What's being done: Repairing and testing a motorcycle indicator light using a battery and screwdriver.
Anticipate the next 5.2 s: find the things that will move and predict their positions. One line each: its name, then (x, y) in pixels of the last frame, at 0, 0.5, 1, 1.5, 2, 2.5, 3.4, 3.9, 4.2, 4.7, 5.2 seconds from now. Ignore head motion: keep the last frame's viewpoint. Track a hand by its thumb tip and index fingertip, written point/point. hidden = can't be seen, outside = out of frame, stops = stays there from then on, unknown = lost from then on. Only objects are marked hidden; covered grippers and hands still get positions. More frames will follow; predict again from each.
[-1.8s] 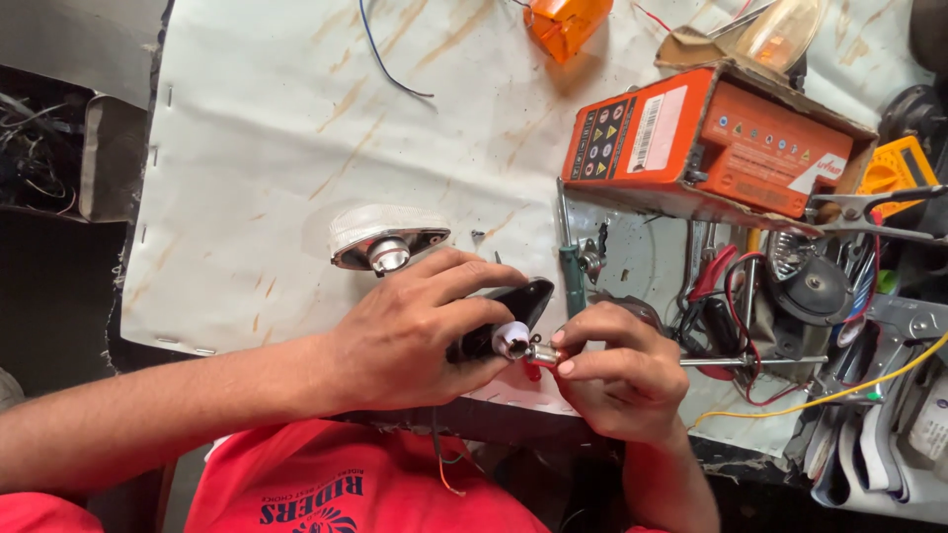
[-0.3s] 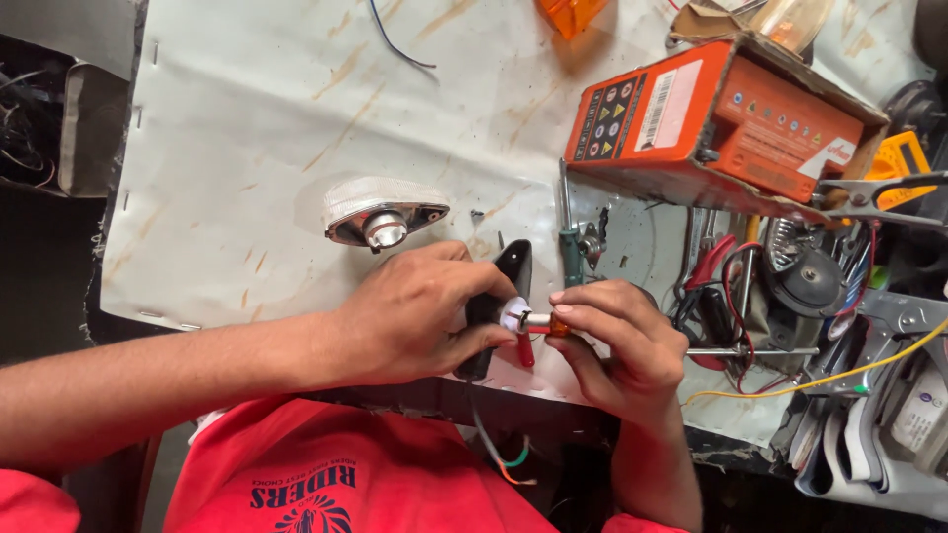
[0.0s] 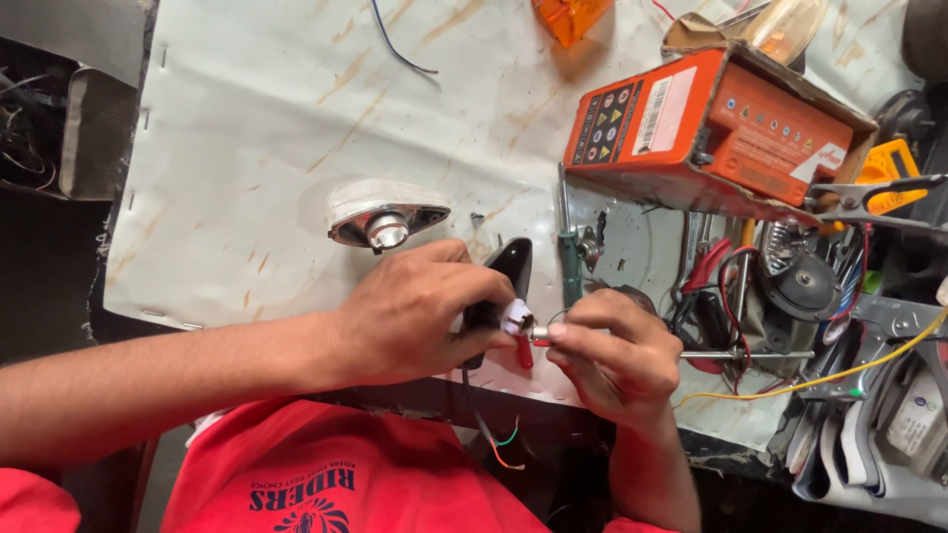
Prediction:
black indicator housing with white socket and wires: (501, 293) (494, 285) (495, 287) (498, 291) (498, 290) (491, 286) (520, 337) (491, 341) (471, 331) (483, 309) (495, 279)
small amber bulb: (548, 336) (548, 339) (535, 329) (532, 328) (541, 327) (530, 307) (551, 318) (479, 335) (454, 324) (460, 295) (471, 258)
left hand: (497, 338)/(501, 304) (493, 342)/(495, 309) (497, 338)/(496, 305) (495, 339)/(497, 309) (496, 334)/(496, 308) (502, 329)/(507, 290) (559, 486)/(580, 470) (638, 429)/(641, 408) (645, 405)/(649, 388) (679, 407)/(690, 394) (674, 373)/(688, 364)
right hand: (539, 349)/(556, 321) (535, 343)/(552, 314) (531, 332)/(542, 310) (531, 327)/(534, 307) (524, 331)/(543, 305) (585, 394)/(589, 378) (606, 478)/(640, 467) (738, 504)/(734, 473) (774, 513)/(780, 495) (740, 385)/(751, 352) (701, 380)/(733, 354)

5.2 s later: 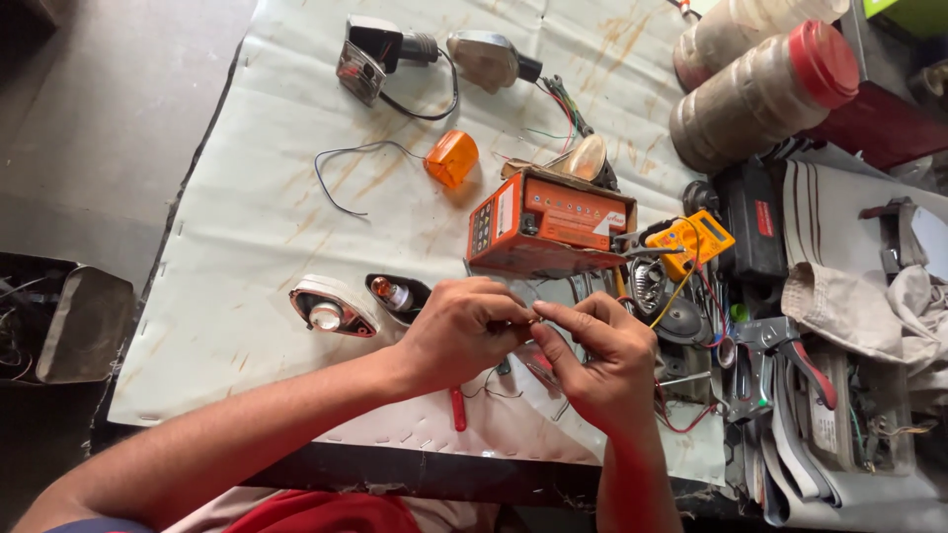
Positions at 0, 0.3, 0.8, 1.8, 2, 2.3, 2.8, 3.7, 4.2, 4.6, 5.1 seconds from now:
black indicator housing with white socket and wires: (400, 298) (392, 312) (440, 338) (458, 324) (457, 326) (456, 325) (498, 326) (415, 318) (394, 265) (390, 259) (432, 254)
small amber bulb: (382, 287) (385, 311) (413, 343) (432, 328) (432, 328) (432, 326) (421, 329) (401, 335) (431, 295) (455, 264) (485, 224)
left hand: (527, 332)/(530, 321) (533, 317)/(534, 304) (532, 282)/(530, 269) (540, 249)/(554, 254) (539, 252)/(547, 255) (552, 288)/(545, 281) (508, 338)/(498, 315) (429, 304)/(450, 270) (403, 286)/(402, 221) (384, 274)/(393, 225) (351, 321)/(344, 239)
right hand: (540, 328)/(542, 301) (556, 315)/(561, 307) (569, 279)/(568, 275) (598, 266)/(596, 262) (597, 265)/(595, 261) (598, 312)/(603, 308) (615, 354)/(621, 350) (535, 406)/(545, 370) (356, 338)/(377, 294) (441, 301)/(427, 263) (452, 236)/(440, 215)

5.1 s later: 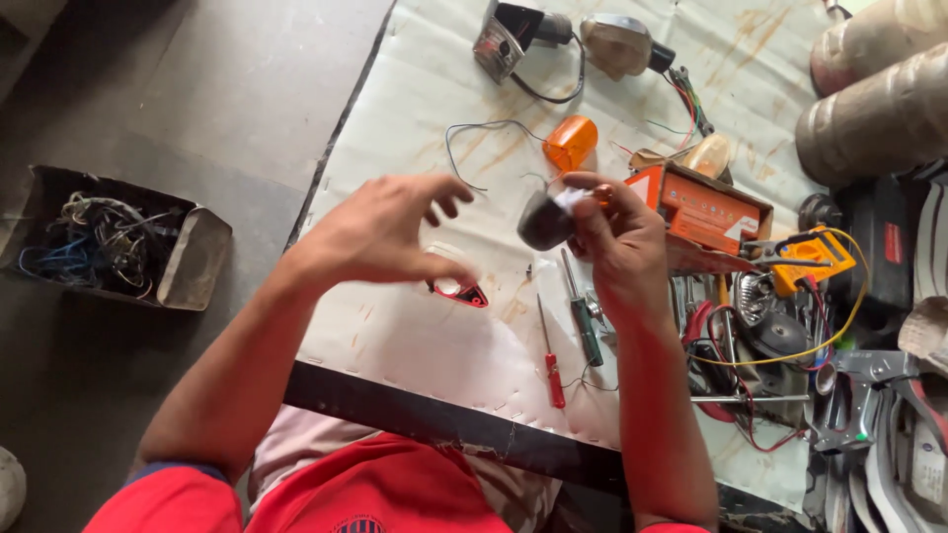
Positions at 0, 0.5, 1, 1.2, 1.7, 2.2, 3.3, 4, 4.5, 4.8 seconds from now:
black indicator housing with white socket and wires: (548, 219) (538, 238) (515, 270) (505, 279) (474, 339) (512, 340) stops
small amber bulb: (600, 197) (575, 210) (549, 240) (535, 250) (487, 294) (442, 336) (442, 336) (442, 336) hidden hidden
clear indicator lens with chrome reflector: (456, 284) (461, 304) (450, 364) (454, 367) (456, 260) (487, 262) (558, 264) (517, 254) (566, 277) (562, 268)
olive-grey cleaning cloth: hidden hidden hidden hidden hidden hidden hidden outside (580, 315) (558, 317)
left hand: (470, 272)/(468, 195) (452, 335)/(475, 272) (449, 414)/(458, 306) (453, 417)/(464, 308) (416, 240)/(473, 267) (434, 250)/(495, 237) (526, 241)/(549, 259) (493, 215)/(532, 236) (547, 269)/(566, 259) (545, 262)/(555, 256)
right hand: (582, 201)/(566, 181) (552, 224)/(551, 200) (521, 263)/(522, 231) (509, 275)/(510, 239) (476, 353)/(474, 319) (558, 503)/(564, 441) (764, 374)/(772, 371) outside (595, 250)/(612, 251) (584, 279)/(603, 271)

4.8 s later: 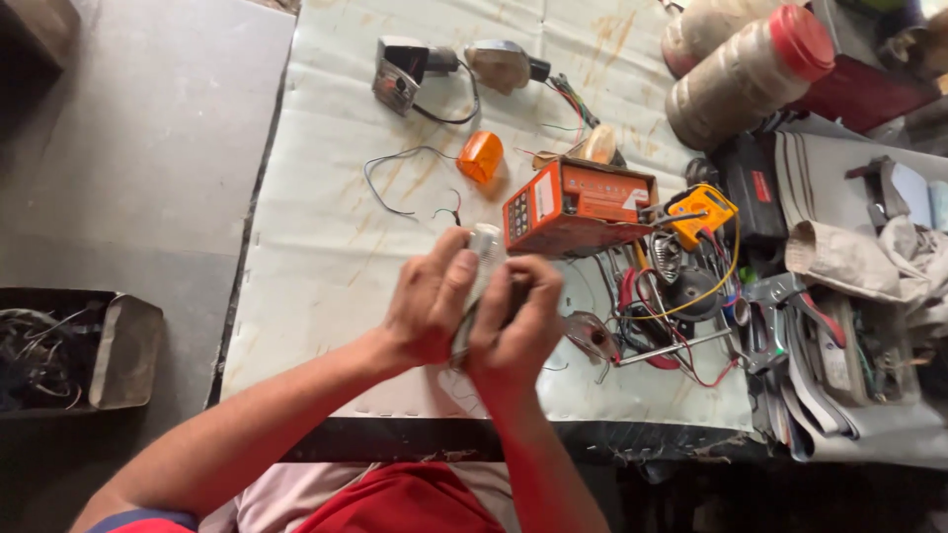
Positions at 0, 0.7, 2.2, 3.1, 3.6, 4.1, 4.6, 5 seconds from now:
clear indicator lens with chrome reflector: (480, 259) (489, 284) (496, 237) (478, 252) (468, 276) (466, 266) (471, 272) (477, 270)
olive-grey cleaning cloth: (489, 303) (529, 281) (547, 223) (510, 278) (489, 313) (521, 302) (510, 328) (510, 289)
left hand: (467, 258)/(476, 252) (468, 247)/(512, 258) (514, 292)/(491, 207) (483, 264)/(473, 205) (458, 279)/(460, 218) (434, 217)/(488, 221) (473, 261)/(475, 241) (486, 267)/(476, 252)
right hand: (502, 265)/(517, 254) (540, 200)/(548, 186) (563, 217)/(554, 202) (521, 226)/(525, 205) (513, 249)/(496, 249) (513, 303)/(532, 278) (496, 306)/(511, 293) (496, 309)/(508, 303)

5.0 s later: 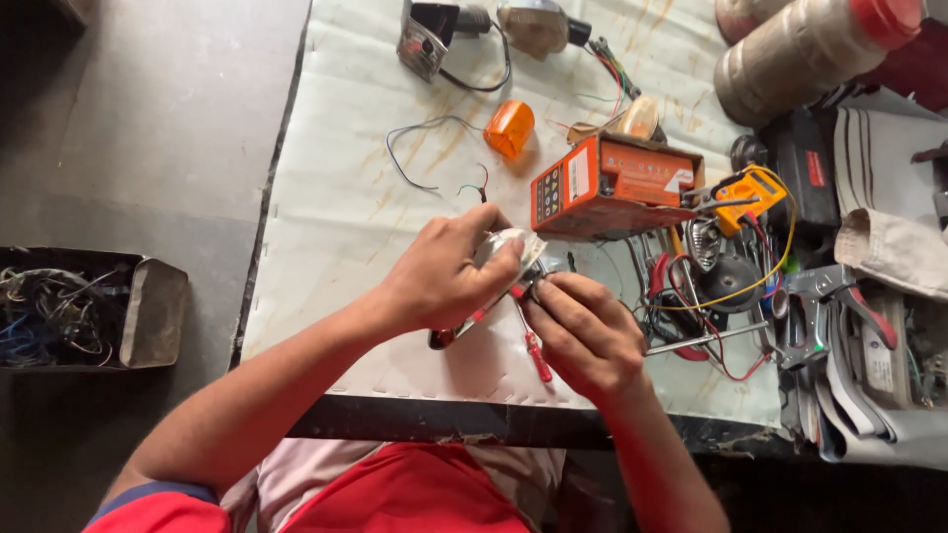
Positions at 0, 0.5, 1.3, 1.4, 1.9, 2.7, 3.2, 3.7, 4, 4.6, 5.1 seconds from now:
black indicator housing with white socket and wires: (452, 329) (452, 329) (478, 287) (478, 299) (479, 309) (480, 325) (495, 311) (473, 316) (489, 318) (475, 310) (461, 293)
small amber bulb: (447, 337) (447, 337) (483, 341) (487, 342) (504, 344) (509, 354) (523, 335) (514, 338) (517, 308) (455, 296) hidden
clear indicator lens with chrome reflector: (511, 259) (412, 195) hidden hidden hidden hidden (412, 264) (449, 348) (429, 345) (401, 288) (415, 274)
olive-grey cleaning cloth: (545, 281) (561, 336) (517, 314) (521, 340) (515, 340) (530, 333) (577, 296) (581, 316) stops
left hand: (522, 256)/(512, 238) (425, 183)/(426, 173) (478, 330)/(474, 262) (474, 333)/(469, 273) (476, 360)/(471, 290) (468, 380)/(484, 294) (464, 313)/(454, 234) (472, 369)/(478, 291) (466, 352)/(464, 306) (385, 245)/(398, 241) (432, 275)/(410, 245)
right hand: (529, 303)/(543, 299) (585, 305)/(593, 289) (508, 289)/(508, 273) (508, 293)/(512, 276) (508, 306)/(513, 291) (528, 335)/(546, 315) (553, 327)/(561, 292) (500, 349)/(495, 320) (499, 312)/(507, 287) (458, 307)/(473, 276) (456, 294)/(470, 268)

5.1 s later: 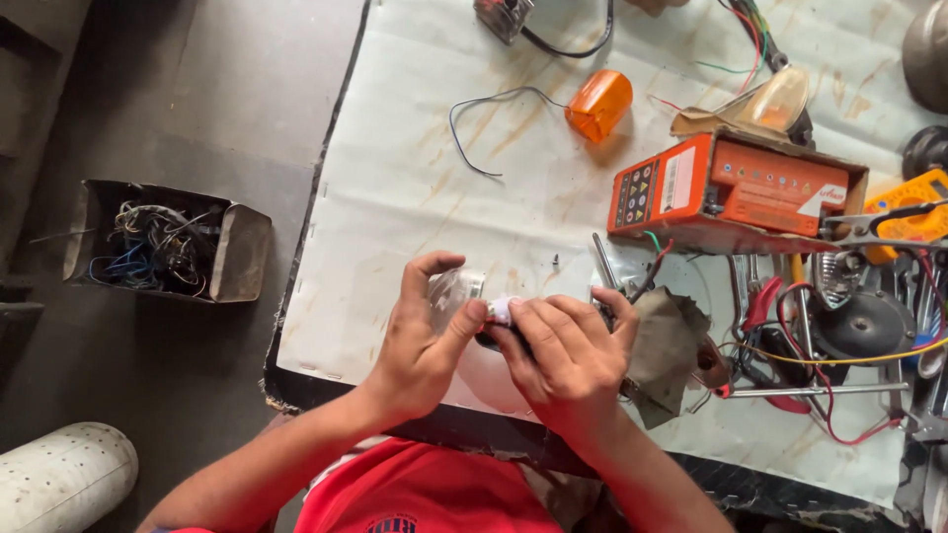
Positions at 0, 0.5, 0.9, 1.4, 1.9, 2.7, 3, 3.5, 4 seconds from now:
black indicator housing with white socket and wires: (504, 335) (501, 339) (515, 373) (507, 388) (504, 392) (507, 387) (500, 308) (491, 382) (577, 302)
clear indicator lens with chrome reflector: (456, 299) (455, 298) (467, 302) (481, 322) (484, 326) (465, 325) (420, 288) (422, 350) (526, 303)
left hand: (475, 304)/(456, 261) (470, 306)/(450, 263) (473, 306)/(461, 265) (491, 338)/(491, 280) (487, 332)/(489, 283) (491, 353)/(477, 282) (439, 288)/(425, 240) (453, 364)/(449, 307) (532, 304)/(543, 255)
right hand: (500, 328)/(518, 305) (512, 328)/(517, 300) (510, 343)/(518, 311) (503, 364)/(517, 326) (500, 355)/(507, 328) (518, 363)/(521, 326) (580, 384)/(547, 357) (528, 354)/(486, 315) (633, 256)/(586, 224)

